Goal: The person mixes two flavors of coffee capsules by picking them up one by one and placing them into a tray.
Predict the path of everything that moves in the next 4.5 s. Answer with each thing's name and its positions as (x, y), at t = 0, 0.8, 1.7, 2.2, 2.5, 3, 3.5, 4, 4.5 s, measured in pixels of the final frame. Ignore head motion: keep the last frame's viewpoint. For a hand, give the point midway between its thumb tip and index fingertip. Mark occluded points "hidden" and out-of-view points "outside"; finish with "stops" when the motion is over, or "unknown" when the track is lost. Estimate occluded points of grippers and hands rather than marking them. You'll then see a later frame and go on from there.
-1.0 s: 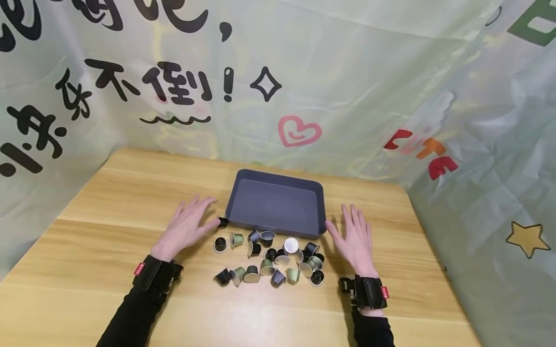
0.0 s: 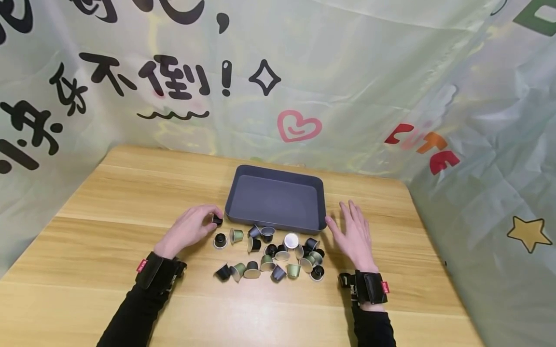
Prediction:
black coffee capsule: (217, 221) (206, 210) (235, 202) (246, 201) (253, 209) stops
left hand: (222, 223) (214, 211) (245, 205) (252, 202) (241, 201) (221, 203) stops

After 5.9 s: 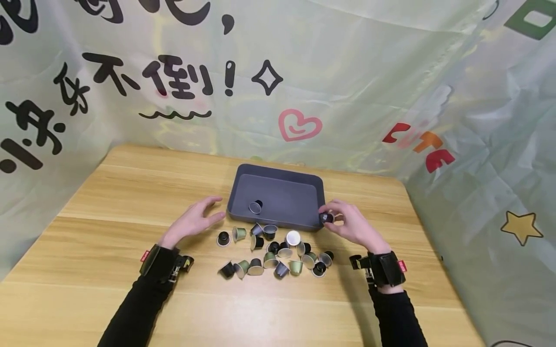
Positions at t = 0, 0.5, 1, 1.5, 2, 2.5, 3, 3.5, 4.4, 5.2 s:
dark blue coffee capsule: (327, 218) (311, 200) (308, 206) (306, 211) (306, 208) stops
left hand: (226, 206) (230, 206) (233, 209) (232, 210) (233, 218) (236, 223) (235, 225) (236, 226) (238, 229) (239, 234)
right hand: (327, 220) (313, 204) (308, 207) (307, 211) (312, 204) (324, 208) (329, 216) (332, 227) (327, 227) (328, 221)

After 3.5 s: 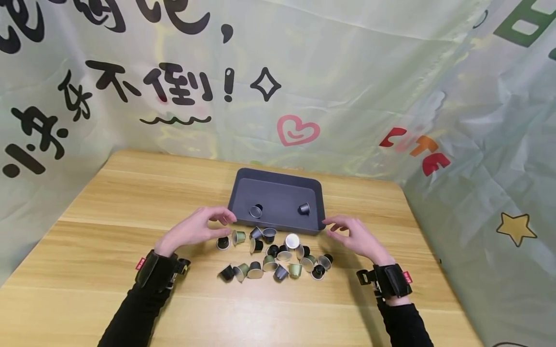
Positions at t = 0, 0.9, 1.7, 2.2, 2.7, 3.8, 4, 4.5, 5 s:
left hand: (235, 229) (237, 232) (238, 237) (240, 238) (241, 241) (236, 239) (237, 239) stops
right hand: (330, 230) (326, 230) (326, 224) (321, 221) (320, 219) (320, 221) (319, 223) stops

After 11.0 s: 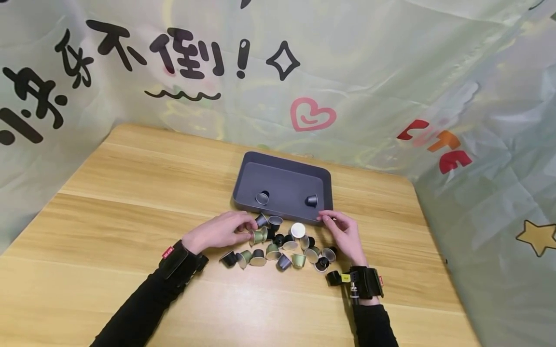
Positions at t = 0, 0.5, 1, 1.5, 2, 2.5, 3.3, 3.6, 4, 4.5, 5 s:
green coffee capsule: (257, 236) (258, 236) (259, 236) (257, 235) (257, 235) (258, 235) (257, 238) (256, 241) (254, 239) (249, 228) (248, 190)
left hand: (257, 236) (258, 235) (258, 235) (258, 235) (258, 234) (257, 235) (262, 239) (261, 243) (260, 247) (258, 233) (257, 188)
right hand: (327, 216) (327, 216) (327, 216) (333, 211) (337, 204) stops

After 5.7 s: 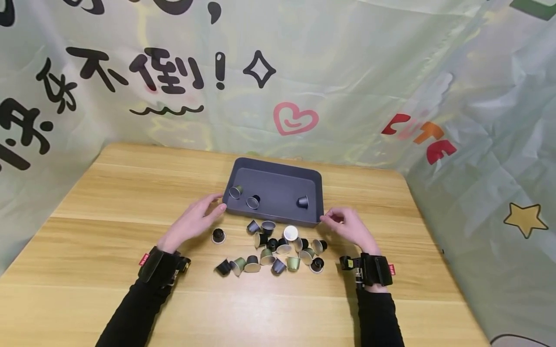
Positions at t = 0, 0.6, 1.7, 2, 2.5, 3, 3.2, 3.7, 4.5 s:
black coffee capsule: (320, 246) (320, 246) (319, 246) (320, 245) (322, 241) (322, 227) (317, 216) (302, 202) (291, 206)
right hand: (328, 223) (323, 238) (320, 245) (323, 245) (324, 242) (324, 227) (319, 215) (305, 201) (300, 203)

